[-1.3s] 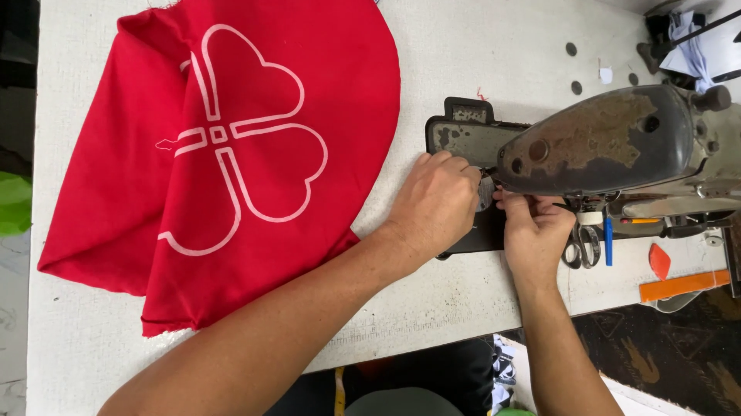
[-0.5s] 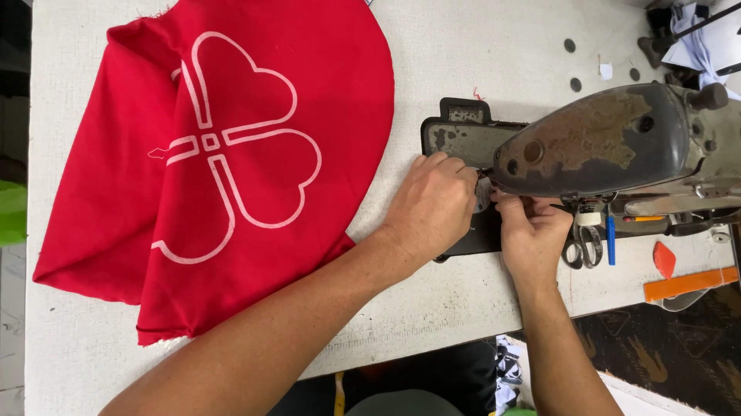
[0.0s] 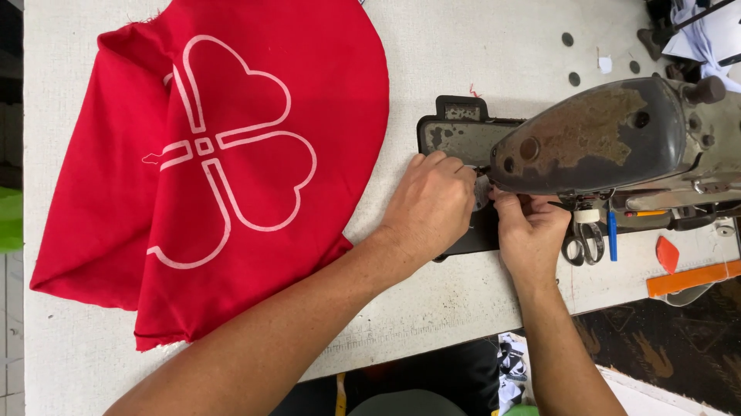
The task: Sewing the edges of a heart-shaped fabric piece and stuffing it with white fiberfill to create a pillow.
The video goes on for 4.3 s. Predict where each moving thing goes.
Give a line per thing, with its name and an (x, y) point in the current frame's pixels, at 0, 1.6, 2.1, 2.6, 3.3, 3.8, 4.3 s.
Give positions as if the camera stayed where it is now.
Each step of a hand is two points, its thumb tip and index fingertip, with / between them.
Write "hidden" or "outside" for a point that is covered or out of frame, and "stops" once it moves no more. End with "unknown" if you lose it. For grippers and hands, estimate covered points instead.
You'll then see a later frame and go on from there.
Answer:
red heart-shaped fabric with clover print: (208, 154) (208, 154) (208, 154) (208, 154) (208, 154) (244, 173) (296, 247)
left hand: (465, 186)/(462, 190) (517, 263)/(498, 272) (521, 251)/(503, 261) (538, 288)/(521, 294) (501, 252)/(506, 226) (418, 138)/(392, 95) (257, 208)/(249, 219)

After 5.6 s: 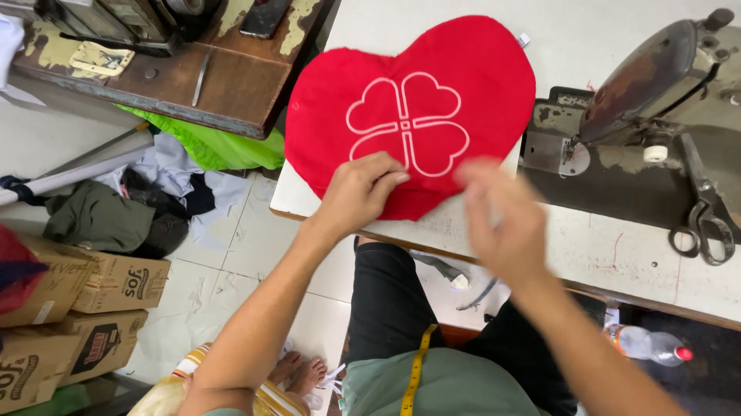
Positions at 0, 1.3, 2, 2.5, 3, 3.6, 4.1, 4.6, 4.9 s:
red heart-shaped fabric with clover print: (408, 116) (526, 143) (607, 148) (549, 196) (521, 196) (491, 194) (404, 171) (418, 185) (415, 182)
left hand: (410, 177)/(412, 177) (390, 103)/(392, 105) (476, 194)/(480, 171) (450, 115)/(442, 147) (572, 256)/(555, 254) (404, 107)/(409, 135) (315, 142)/(302, 121) (444, 158)/(445, 129) (449, 199)/(444, 163)
right hand: (462, 196)/(453, 177) (659, 69)/(632, 62) outside outside (469, 179)/(450, 179) (561, 155)/(546, 152) (551, 241)/(537, 250) (505, 181)/(509, 178) (515, 215)/(509, 222)

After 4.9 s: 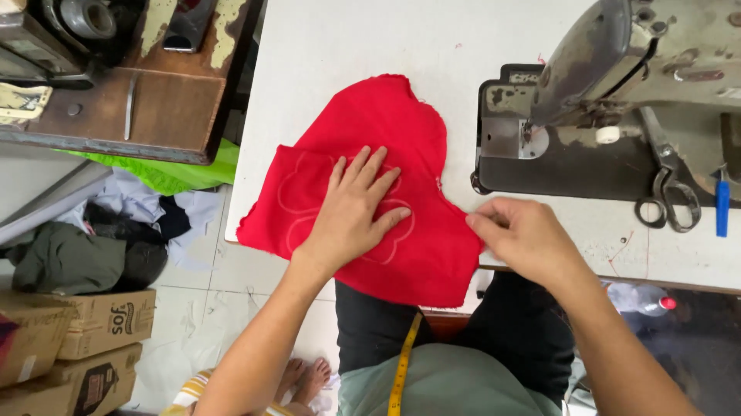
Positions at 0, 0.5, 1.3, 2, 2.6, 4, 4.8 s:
red heart-shaped fabric with clover print: (370, 194) (378, 207) (381, 208) (348, 139) (341, 158) (309, 200) (353, 164)
left hand: (406, 209)/(396, 171) (348, 125)/(343, 124) (333, 32)/(328, 29) (377, 112)/(365, 94) (374, 258)/(374, 250) (396, 175)/(371, 124) (402, 117)/(412, 90)
right hand: (474, 217)/(471, 224) (443, 145)/(448, 135) (490, 204)/(478, 208) (477, 245)/(471, 221) (471, 207)/(451, 180) (415, 290)/(422, 244) (448, 258)/(442, 245)

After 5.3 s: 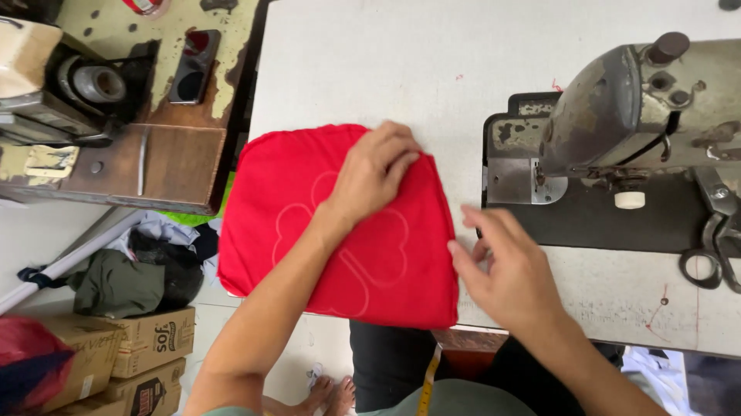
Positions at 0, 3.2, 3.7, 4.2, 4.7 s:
red heart-shaped fabric with clover print: (342, 225) (348, 241) (335, 260) (388, 233) (396, 227)
left hand: (416, 154)/(418, 151) (428, 209)/(432, 207) (438, 194)/(442, 195) (515, 187)/(517, 189) (486, 210)/(489, 193)
right hand: (453, 249)/(460, 214) (437, 240)/(443, 230) (475, 259)/(474, 231) (499, 225)/(506, 209) (499, 224)/(504, 219)

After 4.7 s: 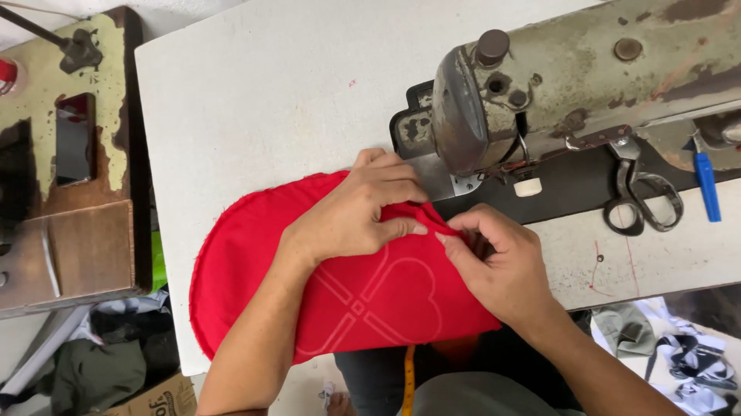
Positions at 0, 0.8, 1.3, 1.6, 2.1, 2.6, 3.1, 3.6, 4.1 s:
red heart-shaped fabric with clover print: (342, 272) (341, 274) (336, 278) (337, 277) (337, 282) (337, 282) (331, 283) (318, 287) (311, 292)
left hand: (428, 229)/(426, 210) (427, 217)/(424, 211) (385, 206)/(382, 208) (383, 210)/(383, 205) (361, 212)/(364, 200) (399, 218)/(397, 196) (395, 262)/(395, 250) (376, 272)/(381, 257) (342, 240)/(339, 239)
right hand: (448, 234)/(451, 228) (437, 228)/(437, 214) (445, 204)/(434, 209) (446, 220)/(447, 212) (449, 224)/(452, 219) (446, 224)/(451, 218) (451, 222)/(455, 219) (448, 228)/(451, 226) (445, 241)/(446, 245)

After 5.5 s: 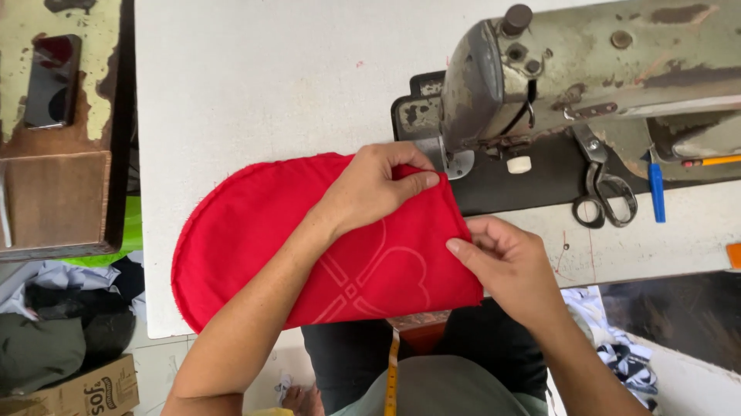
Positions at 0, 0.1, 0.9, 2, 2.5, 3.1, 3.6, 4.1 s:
red heart-shaped fabric with clover print: (330, 243) (334, 244) (333, 239) (341, 238) (351, 234) (340, 257) (339, 264) (338, 266)
left hand: (433, 181)/(438, 176) (438, 179)/(442, 176) (433, 181)/(427, 174) (436, 179)/(420, 183) (438, 177)/(443, 166) (424, 204)/(430, 192) (424, 199)/(432, 206) (445, 221)/(444, 206)
right hand: (450, 246)/(449, 236) (467, 260)/(462, 255) (437, 247)/(437, 209) (438, 248)/(444, 193) (450, 222)/(467, 163) (449, 209)/(438, 204) (453, 201)/(439, 204) (455, 203)/(437, 215)

